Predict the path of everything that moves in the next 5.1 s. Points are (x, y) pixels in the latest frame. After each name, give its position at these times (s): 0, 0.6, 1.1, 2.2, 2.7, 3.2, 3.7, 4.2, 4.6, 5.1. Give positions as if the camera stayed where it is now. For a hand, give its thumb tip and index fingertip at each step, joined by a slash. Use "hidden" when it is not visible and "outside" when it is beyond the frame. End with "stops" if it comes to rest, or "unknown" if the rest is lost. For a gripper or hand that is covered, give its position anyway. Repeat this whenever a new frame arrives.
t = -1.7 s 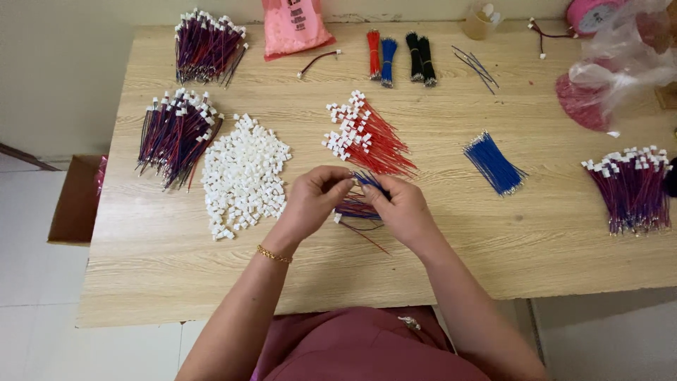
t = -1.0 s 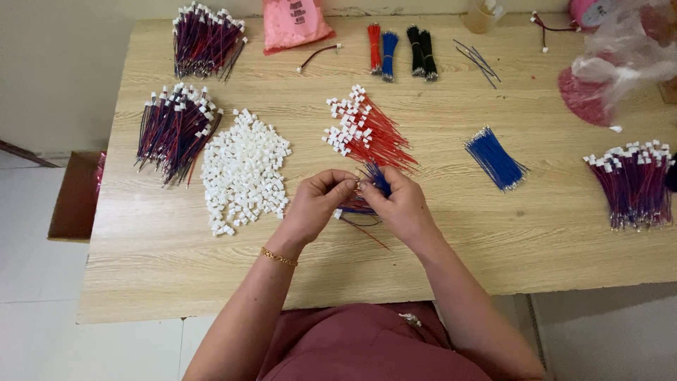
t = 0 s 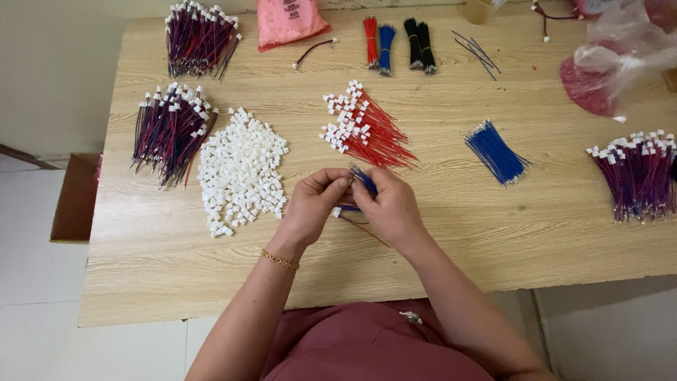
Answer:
small bunch of blue wires: (365, 181) (407, 147) (388, 172) (378, 180) (378, 179) (378, 178) (376, 178) (374, 175) (371, 175) (391, 157)
red wire with white connector: hidden hidden (358, 159) (356, 181) (357, 183) (353, 184) (353, 184) (352, 182) (353, 181) (359, 183)
left hand: (347, 180)/(352, 174) (341, 165)/(342, 156) (343, 162)/(343, 157) (356, 178)/(356, 172) (355, 180)/(356, 175) (346, 180)/(349, 169) (345, 180)/(347, 165) (344, 180)/(345, 164) (349, 179)/(347, 165) (339, 178)/(339, 167)
right hand: (355, 183)/(360, 182) (401, 155)/(390, 155) (376, 171)/(375, 169) (363, 182)/(363, 176) (362, 180)/(363, 175) (363, 182)/(367, 178) (360, 180)/(367, 174) (360, 180)/(365, 175) (358, 179)/(365, 173) (381, 158)/(374, 163)

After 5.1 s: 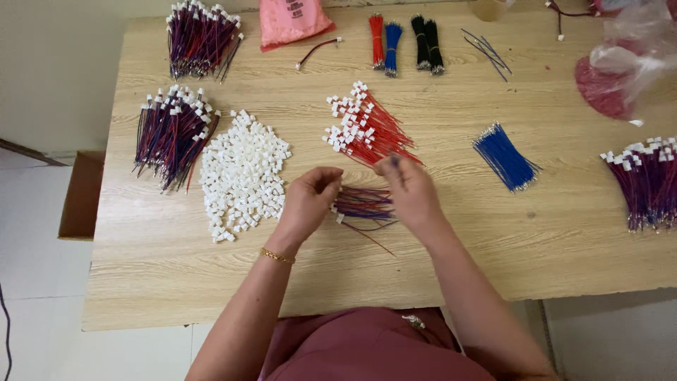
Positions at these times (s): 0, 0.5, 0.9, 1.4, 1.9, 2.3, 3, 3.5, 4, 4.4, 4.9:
small bunch of blue wires: (396, 164) (384, 162) (383, 168) (384, 184) (382, 182) (379, 181) (381, 181) (377, 182) (372, 181) (369, 184) (397, 156)
red wire with white connector: hidden (359, 159) (353, 167) (357, 182) (356, 182) (355, 185) (355, 186) (356, 186) (353, 187) (354, 188) (360, 187)
left hand: (342, 184)/(341, 173) (343, 155)/(341, 146) (336, 152)/(337, 145) (355, 184)/(355, 178) (347, 179)/(354, 175) (347, 178)/(352, 175) (346, 178)/(356, 175) (349, 179)/(357, 176) (348, 178)/(355, 176) (354, 181)/(360, 181) (330, 168)/(327, 157)
right hand: (384, 166)/(377, 171) (384, 168)/(379, 170) (377, 171)/(374, 169) (369, 187)/(368, 180) (370, 186)/(372, 178) (369, 183)/(373, 177) (365, 185)/(369, 182) (365, 186)/(372, 180) (361, 186)/(368, 180) (357, 188)/(363, 183) (388, 158)/(380, 161)

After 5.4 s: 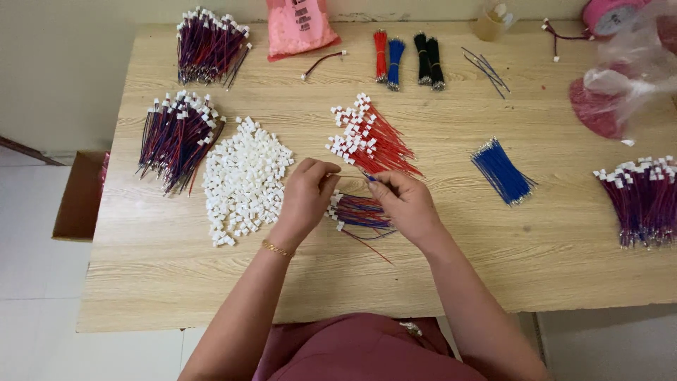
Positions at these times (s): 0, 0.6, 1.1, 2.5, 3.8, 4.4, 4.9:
small bunch of blue wires: (377, 181) (384, 198) (389, 192) (378, 191) (374, 183) (408, 174) (411, 174)
red wire with white connector: (354, 177) (360, 190) (362, 194) (359, 192) (359, 192) hidden hidden
left hand: (337, 177)/(338, 170) (354, 186)/(355, 182) (353, 188)/(358, 183) (351, 189)/(356, 181) (351, 189)/(354, 183) (352, 152)/(353, 140) (361, 150)/(359, 145)
right hand: (371, 183)/(369, 181) (370, 196)/(367, 192) (367, 194)/(370, 191) (369, 190)/(375, 187) (370, 187)/(367, 186) (402, 173)/(396, 174) (399, 171)/(395, 167)

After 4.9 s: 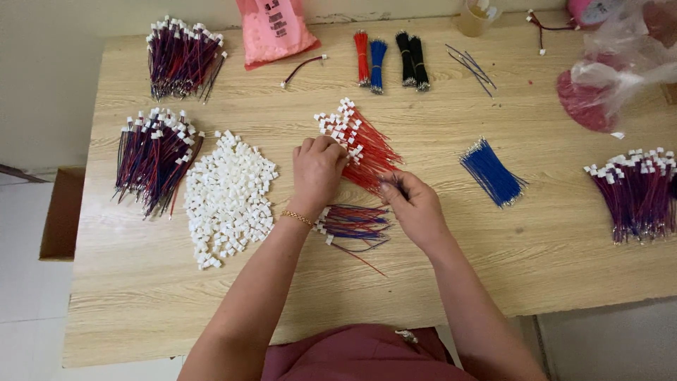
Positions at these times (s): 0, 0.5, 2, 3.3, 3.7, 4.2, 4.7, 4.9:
small bunch of blue wires: (398, 185) (401, 187) (404, 194) (369, 211) (360, 210) (396, 172) (383, 184) (383, 190)
red wire with white connector: hidden hidden (364, 171) (343, 202) (342, 207) (352, 212) hidden hidden
left hand: (346, 160)/(344, 155) (355, 159)/(353, 154) (348, 163)/(346, 155) (330, 201)/(336, 191) (333, 203)/(339, 195) (325, 179)/(325, 167) stops
right hand: (385, 184)/(381, 179) (387, 188)/(384, 182) (386, 193)/(386, 191) (352, 208)/(356, 206) (343, 209)/(347, 205) (394, 175)/(388, 180) (377, 185)/(374, 185) (376, 187)/(371, 183)

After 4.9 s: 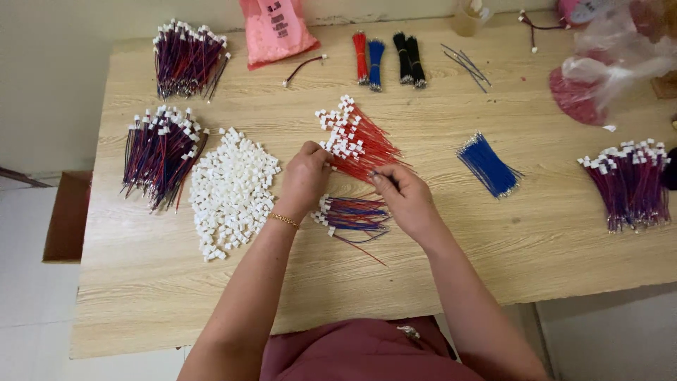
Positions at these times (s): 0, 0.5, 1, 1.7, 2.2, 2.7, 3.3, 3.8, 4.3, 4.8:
small bunch of blue wires: (385, 178) (378, 184) (374, 195) (369, 199) (370, 199) (368, 198) (375, 207) (367, 204) (367, 206) (393, 184)
red wire with white connector: (350, 170) (353, 178) (349, 195) (343, 198) (345, 198) (345, 198) (350, 207) (346, 207) (348, 208) hidden
left hand: (329, 168)/(331, 164) (337, 177)/(342, 168) (340, 194)/(346, 191) (331, 188)/(343, 186) (333, 188)/(345, 187) (335, 190)/(346, 188) (344, 199)/(353, 193) (337, 200)/(344, 192) (331, 204)/(334, 197) (328, 180)/(330, 171)
right hand: (378, 175)/(373, 172) (370, 186)/(366, 179) (357, 200)/(357, 194) (352, 201)/(356, 201) (352, 201)/(356, 199) (353, 201)/(359, 197) (359, 206)/(364, 203) (353, 209)/(359, 205) (358, 203)/(354, 201) (390, 186)/(384, 188)

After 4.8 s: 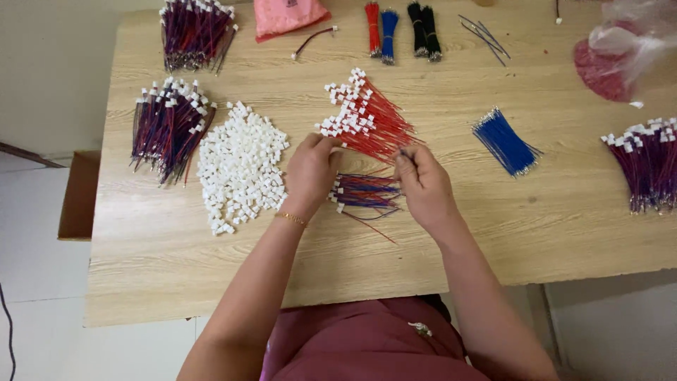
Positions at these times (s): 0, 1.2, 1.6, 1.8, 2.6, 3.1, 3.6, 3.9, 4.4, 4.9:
small bunch of blue wires: (406, 155) (375, 165) (381, 170) (379, 173) (369, 175) (372, 177) (373, 180) (368, 180) (401, 137) (387, 157)
red wire with white connector: (358, 151) (353, 162) (355, 167) (350, 169) (350, 173) (349, 174) (351, 175) (351, 173) (364, 174) hidden
red wire with white connector: hidden hidden hidden hidden hidden (343, 160) (343, 160) (343, 160) (343, 160) (359, 154)
left hand: (339, 153)/(340, 144) (346, 163)/(346, 154) (344, 170)/(348, 161) (336, 172)/(342, 162) (338, 174)/(345, 165) (337, 174)/(345, 165) (342, 176)/(348, 167) (344, 176)/(351, 166) (334, 179)/(335, 174) (350, 153)/(348, 153)
right hand: (403, 156)/(396, 159) (362, 164)/(359, 159) (364, 169)/(364, 166) (362, 173)/(364, 170) (359, 175)/(362, 173) (356, 176)/(363, 175) (357, 178)/(363, 177) (352, 179)/(357, 177) (400, 139)/(394, 140) (378, 158)/(377, 154)

